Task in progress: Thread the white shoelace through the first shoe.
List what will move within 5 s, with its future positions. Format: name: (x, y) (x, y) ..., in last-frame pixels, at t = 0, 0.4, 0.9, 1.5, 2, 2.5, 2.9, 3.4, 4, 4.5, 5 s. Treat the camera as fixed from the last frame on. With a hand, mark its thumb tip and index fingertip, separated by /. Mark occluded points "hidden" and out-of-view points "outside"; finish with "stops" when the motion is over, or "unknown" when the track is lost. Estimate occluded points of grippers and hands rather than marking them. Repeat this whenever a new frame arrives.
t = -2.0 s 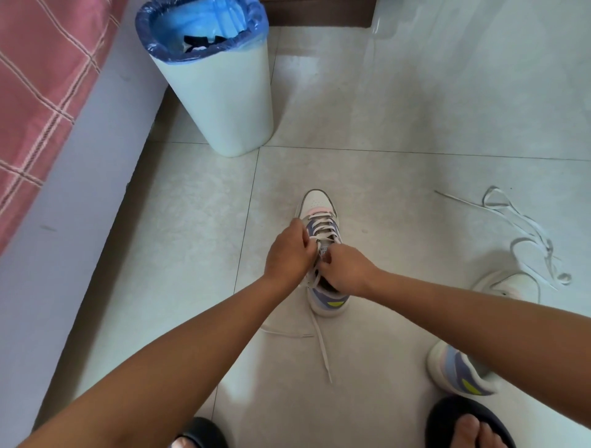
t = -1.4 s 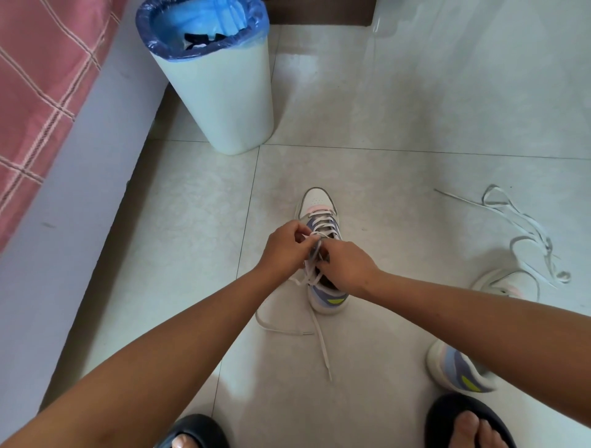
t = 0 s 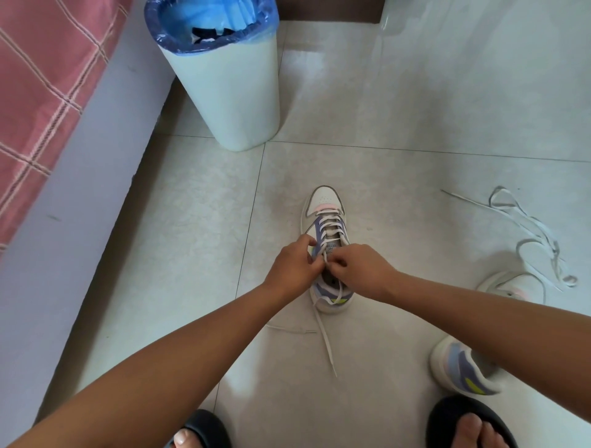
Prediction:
white shoelace: (328, 249) (328, 250) (325, 260) (332, 258) (333, 258) (333, 257) (337, 247) (344, 242) (350, 244) stops
left hand: (323, 253)/(319, 244) (321, 265)/(310, 267) (328, 272)/(338, 281) (318, 273)/(329, 285) (320, 280)/(323, 292) (314, 260)/(336, 284) (290, 275)/(295, 284) (306, 265)/(300, 279) (345, 252)/(346, 264) (354, 253)/(345, 270) (344, 257)/(351, 271)
right hand: (332, 254)/(336, 265) (338, 257)/(348, 258) (322, 265)/(319, 271) (356, 249)/(355, 254) (335, 261)/(336, 273) (326, 270)/(336, 289) (421, 253)/(427, 266) (490, 153)/(489, 154) (384, 228)/(371, 246) (370, 253)/(365, 249) (354, 255)/(360, 247)

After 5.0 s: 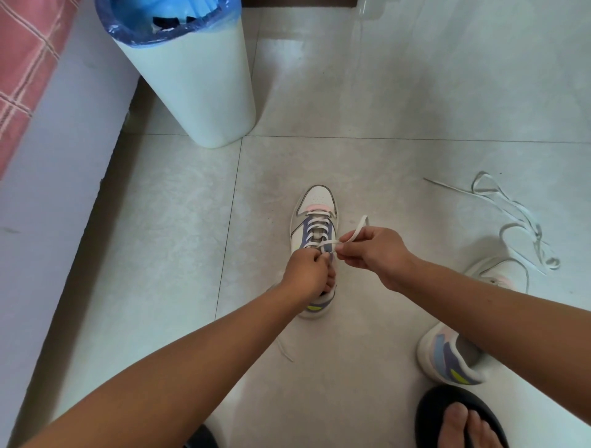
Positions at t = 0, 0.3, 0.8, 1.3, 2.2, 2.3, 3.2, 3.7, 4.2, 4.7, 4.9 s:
white and purple sneaker: (314, 249) (313, 251) (314, 252) (315, 253) (313, 253) (313, 253) (310, 266) (310, 279) (311, 279) (310, 283) (310, 283)
white shoelace: (331, 242) (330, 242) (330, 243) (315, 248) (313, 259) (313, 260) (311, 271) (305, 280) stops
left hand: (326, 254)/(333, 267) (318, 255)/(332, 259) (320, 253)/(322, 260) (294, 256)/(298, 259) (288, 318)/(287, 331) (292, 276)/(292, 289) (314, 297)/(296, 316) (301, 243)/(297, 247) (292, 244)/(295, 249) (298, 243)/(293, 244) (306, 257)/(295, 257)
right hand: (336, 251)/(341, 243) (335, 249)/(341, 242) (325, 255)/(331, 250) (329, 261)/(344, 258) (332, 248)/(336, 250) (329, 248)/(336, 247) (321, 273)/(336, 273) (311, 243)/(311, 241) (309, 247)/(306, 245) (313, 240)/(325, 244) (312, 256)/(325, 269)

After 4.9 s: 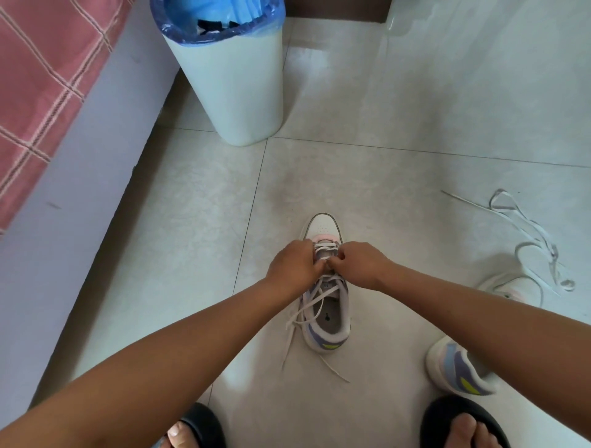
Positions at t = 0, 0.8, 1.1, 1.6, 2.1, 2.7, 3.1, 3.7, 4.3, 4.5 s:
left hand: (323, 255)/(312, 255) (322, 248)/(318, 253) (322, 254)/(309, 268) (326, 262)/(321, 270) (329, 252)/(319, 260) (319, 253)/(309, 269) (330, 266)/(331, 265) (323, 252)/(314, 265) (329, 260)/(324, 271) (314, 266)/(315, 270)
right hand: (329, 255)/(341, 269) (337, 245)/(344, 259) (331, 257)/(348, 275) (341, 261)/(347, 272) (332, 254)/(344, 267) (336, 252)/(353, 267) (335, 264)/(341, 276) (333, 256)/(346, 269) (334, 264)/(345, 273) (348, 257)/(352, 265)

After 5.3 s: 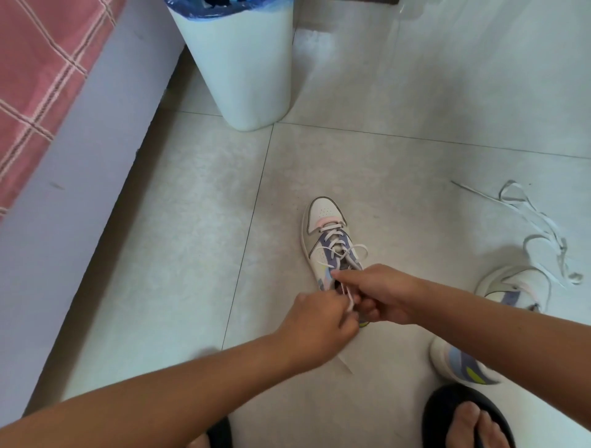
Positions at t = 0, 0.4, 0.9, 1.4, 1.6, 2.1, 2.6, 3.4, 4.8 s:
white shoelace: (339, 263) (344, 262) (346, 263) (348, 264) (352, 248) (335, 225) (334, 215) (326, 242) (342, 222)
left hand: (359, 313)/(343, 320) (352, 279)/(332, 235) (359, 273)/(346, 229) (341, 260)/(348, 238) (347, 248)/(345, 254) (332, 189)/(341, 196) (357, 167)/(360, 189) (327, 222)/(335, 223) (335, 236)/(327, 238)
right hand: (332, 276)/(344, 292) (346, 266)/(343, 283) (345, 299)/(357, 330) (330, 275)/(335, 310) (355, 220)/(352, 240) (333, 236)/(336, 245) (323, 230)/(319, 251) (342, 237)/(343, 229) (381, 186)/(369, 194)

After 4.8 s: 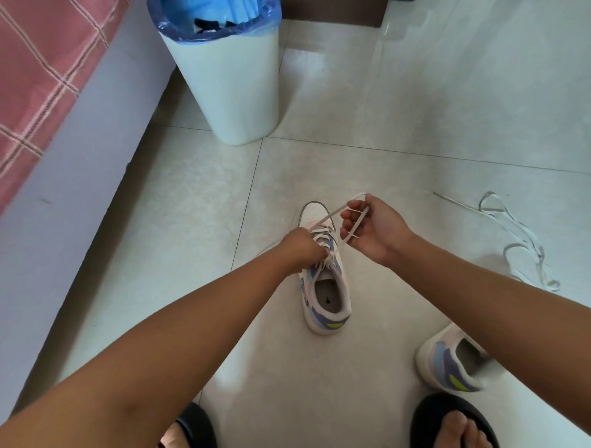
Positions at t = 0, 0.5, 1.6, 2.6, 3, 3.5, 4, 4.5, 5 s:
white shoelace: (327, 234) (324, 259) (315, 235) (325, 243) (323, 248) (319, 252) stops
left hand: (321, 248)/(313, 249) (276, 251)/(283, 257) (308, 206)/(315, 218) (316, 248)/(331, 239) (312, 247)/(308, 250) (284, 245)/(288, 237) (269, 243)/(271, 239) (263, 240)/(268, 239) (322, 232)/(318, 238)
right hand: (364, 199)/(351, 207) (385, 232)/(386, 227) (303, 247)/(305, 261) (333, 252)/(331, 244) (330, 255)/(343, 258) (347, 230)/(341, 244) (339, 232)/(340, 249) (331, 234)/(331, 249) (319, 235)/(315, 254)

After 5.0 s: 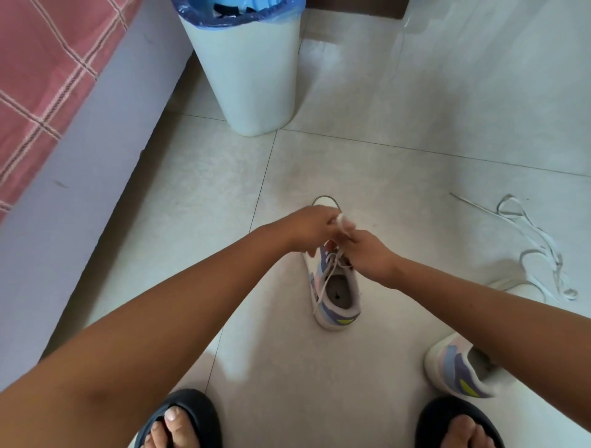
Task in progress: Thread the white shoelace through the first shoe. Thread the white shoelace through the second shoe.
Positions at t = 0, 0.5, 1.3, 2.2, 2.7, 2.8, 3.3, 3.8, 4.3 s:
white and purple sneaker: (331, 262) (331, 262) (331, 262) (331, 262) (336, 257) (339, 257) (316, 218) (319, 204) (319, 204)
white shoelace: (333, 253) (334, 255) (338, 253) (337, 256) (307, 204) stops
white and purple sneaker: (484, 340) (484, 340) (484, 340) (484, 340) (484, 342) (488, 342) (403, 286) (397, 268) (461, 259)
white shoelace: (533, 237) (533, 237) (533, 237) (533, 237) (533, 237) (533, 237) (533, 237) (534, 221) (536, 207)
left hand: (337, 228)/(332, 235) (313, 233)/(321, 231) (310, 236)/(305, 239) (276, 240)/(281, 239) (370, 329)/(365, 280) (355, 335)/(356, 291) (296, 282)/(318, 252) (404, 284)/(369, 248) (479, 202)/(483, 177)
right hand: (333, 231)/(329, 250) (339, 260)/(339, 248) (359, 267)/(363, 268) (373, 277)/(380, 283) (491, 319)/(497, 300) (500, 337)/(527, 312) (398, 284)/(402, 262) (535, 246)/(534, 241) (493, 199)/(491, 202)

